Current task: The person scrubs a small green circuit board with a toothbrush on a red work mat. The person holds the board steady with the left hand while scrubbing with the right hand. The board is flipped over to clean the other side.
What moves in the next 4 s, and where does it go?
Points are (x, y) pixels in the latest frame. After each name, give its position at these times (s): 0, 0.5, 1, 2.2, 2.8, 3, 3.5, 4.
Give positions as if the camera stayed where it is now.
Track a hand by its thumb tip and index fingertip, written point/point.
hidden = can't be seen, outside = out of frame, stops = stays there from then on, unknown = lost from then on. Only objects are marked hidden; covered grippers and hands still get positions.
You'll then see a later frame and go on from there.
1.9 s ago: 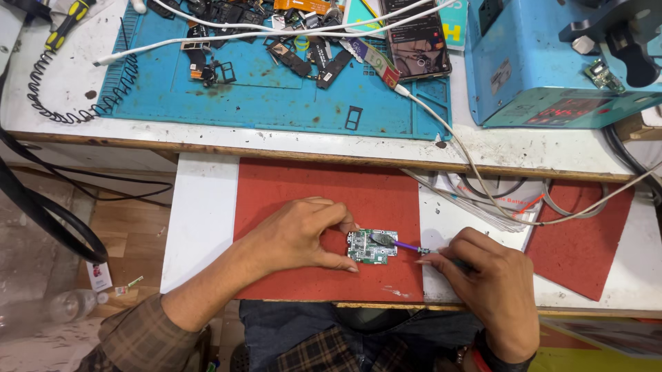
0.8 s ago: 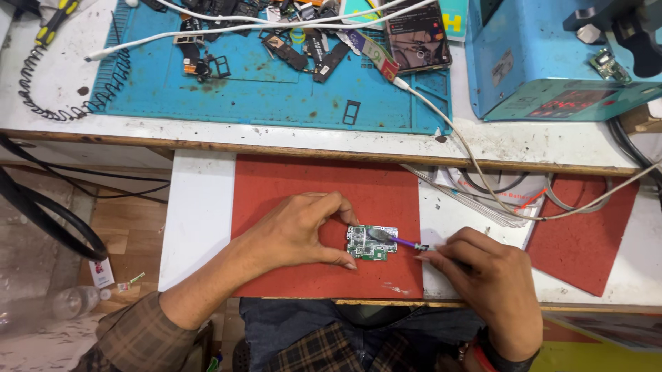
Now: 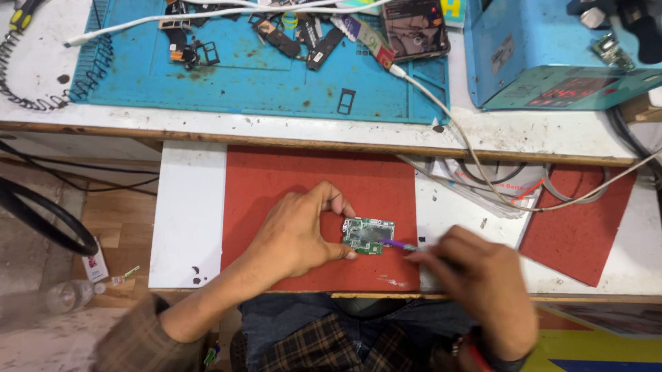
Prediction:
purple and teal toothbrush: (412, 248) (401, 255) (409, 252) (399, 256) (409, 248) (404, 249) (414, 241) (437, 240)
left hand: (356, 255)/(337, 211) (359, 253)/(332, 220) (356, 252)/(333, 226) (359, 258)/(347, 225) (358, 254)/(341, 231) (359, 254)/(334, 231) (368, 254)/(371, 236) (367, 257)/(361, 215)
right hand: (416, 261)/(432, 259) (411, 267)/(428, 268) (409, 263)/(430, 266) (405, 266)/(433, 270) (406, 257)/(429, 259) (406, 257)/(428, 262) (420, 247)/(436, 238) (451, 227)/(476, 234)

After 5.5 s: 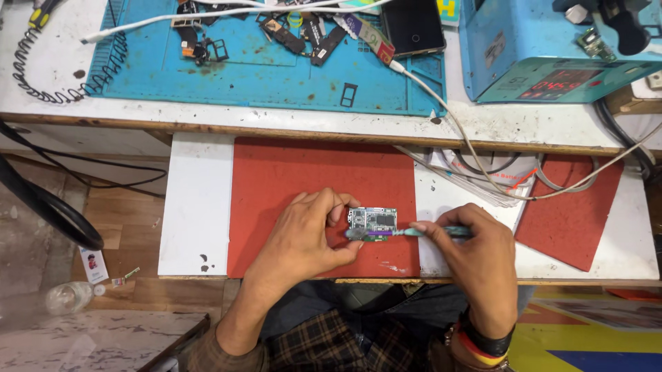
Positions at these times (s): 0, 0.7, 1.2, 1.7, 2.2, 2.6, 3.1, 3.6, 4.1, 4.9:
purple and teal toothbrush: (410, 232) (414, 228) (427, 224) (427, 224) (409, 227) (424, 223) (426, 219) (411, 228) (408, 229) (423, 224)
small green circuit board: (372, 223) (372, 223) (367, 222) (367, 223) (366, 224) (365, 223) (365, 223) (363, 226) (359, 230) (357, 226)
left hand: (357, 245)/(344, 213) (359, 245)/(343, 218) (352, 241)/(342, 211) (353, 242)/(334, 220) (350, 243)/(342, 214) (353, 243)/(335, 222) (351, 243)/(334, 222) (349, 246)/(340, 218) (347, 249)/(340, 217) (342, 245)/(337, 213)
right hand: (424, 228)/(444, 228) (425, 217)/(446, 222) (437, 214)/(457, 218) (433, 214)/(451, 216) (417, 219)/(442, 221) (431, 215)/(458, 218) (440, 210)/(467, 215) (420, 219)/(444, 221) (421, 224)/(443, 226) (434, 218)/(453, 220)

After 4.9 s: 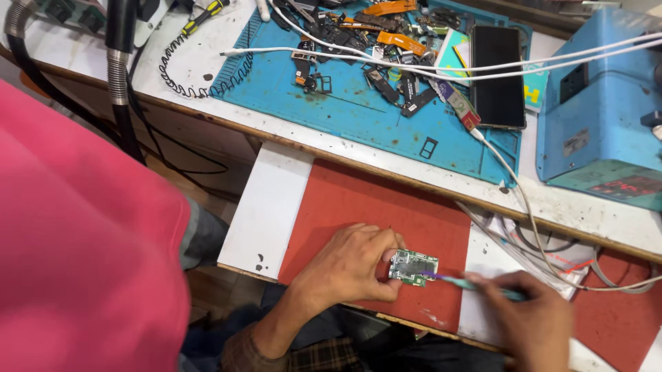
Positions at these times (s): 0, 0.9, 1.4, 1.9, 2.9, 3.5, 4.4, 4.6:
purple and teal toothbrush: (463, 283) (470, 281) (467, 286) (453, 281) (446, 284) (443, 279) (465, 287) (451, 288)
right hand: (478, 280)/(495, 288) (484, 276)/(503, 292) (481, 282)/(502, 292) (468, 282)/(490, 290) (463, 284)/(484, 295) (457, 279)/(480, 292) (479, 282)/(503, 289) (465, 288)/(489, 293)

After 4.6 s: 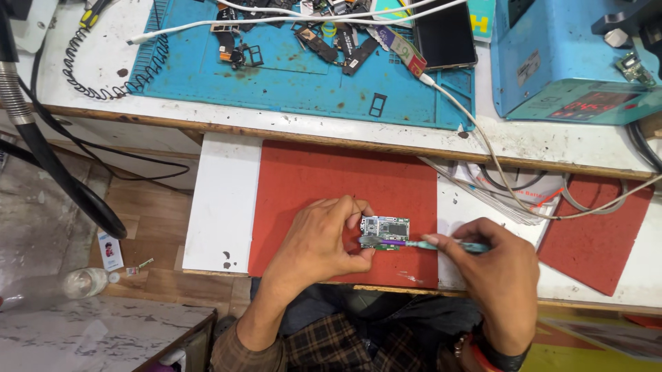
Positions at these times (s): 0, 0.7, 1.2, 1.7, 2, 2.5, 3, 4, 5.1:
purple and teal toothbrush: (424, 245) (442, 241) (431, 243) (415, 247) (416, 245) (441, 238) (434, 247) (457, 238) (416, 244)
left hand: (369, 253)/(361, 217) (369, 252)/(362, 222) (370, 252)/(353, 229) (366, 254)/(350, 231) (368, 253)/(350, 231) (368, 253)/(362, 225) (368, 253)/(351, 231) stops
right hand: (437, 242)/(462, 241) (452, 230)/(481, 236) (442, 231)/(459, 236) (430, 242)/(449, 241) (433, 243)/(452, 244) (451, 232)/(471, 232) (445, 242)/(462, 233) (471, 231)/(490, 238) (430, 241)/(452, 243)

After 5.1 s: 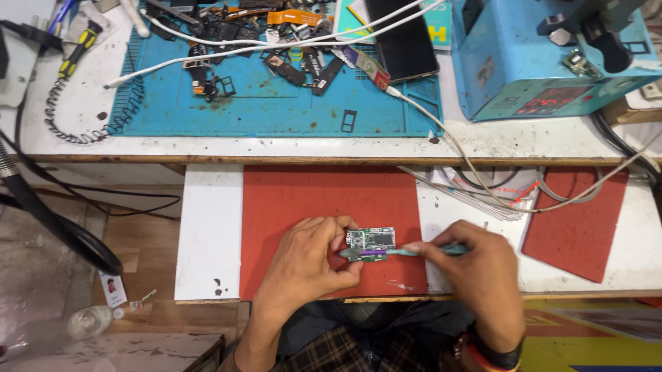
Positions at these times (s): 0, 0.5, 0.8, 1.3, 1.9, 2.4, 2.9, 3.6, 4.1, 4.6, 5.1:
purple and teal toothbrush: (403, 251) (403, 252) (397, 250) (413, 247) (415, 250) (408, 254) (396, 256) (421, 250) (406, 253) (405, 251) (425, 247)
left hand: (357, 264)/(334, 246) (356, 263)/(348, 228) (357, 260)/(336, 241) (355, 264)/(341, 238) (354, 263)/(347, 229) (353, 263)/(347, 229) (353, 265)/(328, 246) (354, 264)/(343, 241) (354, 265)/(348, 235) stops
right hand: (416, 247)/(438, 246) (416, 250)/(439, 250) (409, 249)/(435, 251) (420, 242)/(447, 248) (427, 247)/(454, 254) (421, 248)/(442, 250) (409, 255)/(436, 257) (430, 242)/(451, 249) (420, 250)/(442, 254) (417, 249)/(437, 248) (435, 238)/(458, 246)

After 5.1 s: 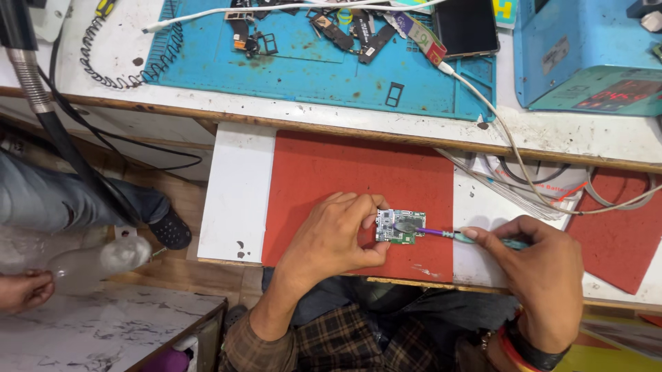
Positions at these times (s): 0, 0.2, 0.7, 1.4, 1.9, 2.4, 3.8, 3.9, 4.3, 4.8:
purple and teal toothbrush: (459, 237) (426, 244) (434, 239) (450, 239) (421, 241) (437, 236) (437, 233) (429, 238) (445, 234) (458, 237)
right hand: (473, 228)/(494, 240) (443, 243)/(465, 247) (449, 237)/(470, 243) (462, 231)/(477, 233) (438, 245)/(458, 249) (450, 234)/(477, 240) (449, 231)/(470, 234) (447, 239)/(467, 243) (452, 228)/(499, 197) (463, 232)/(517, 193)

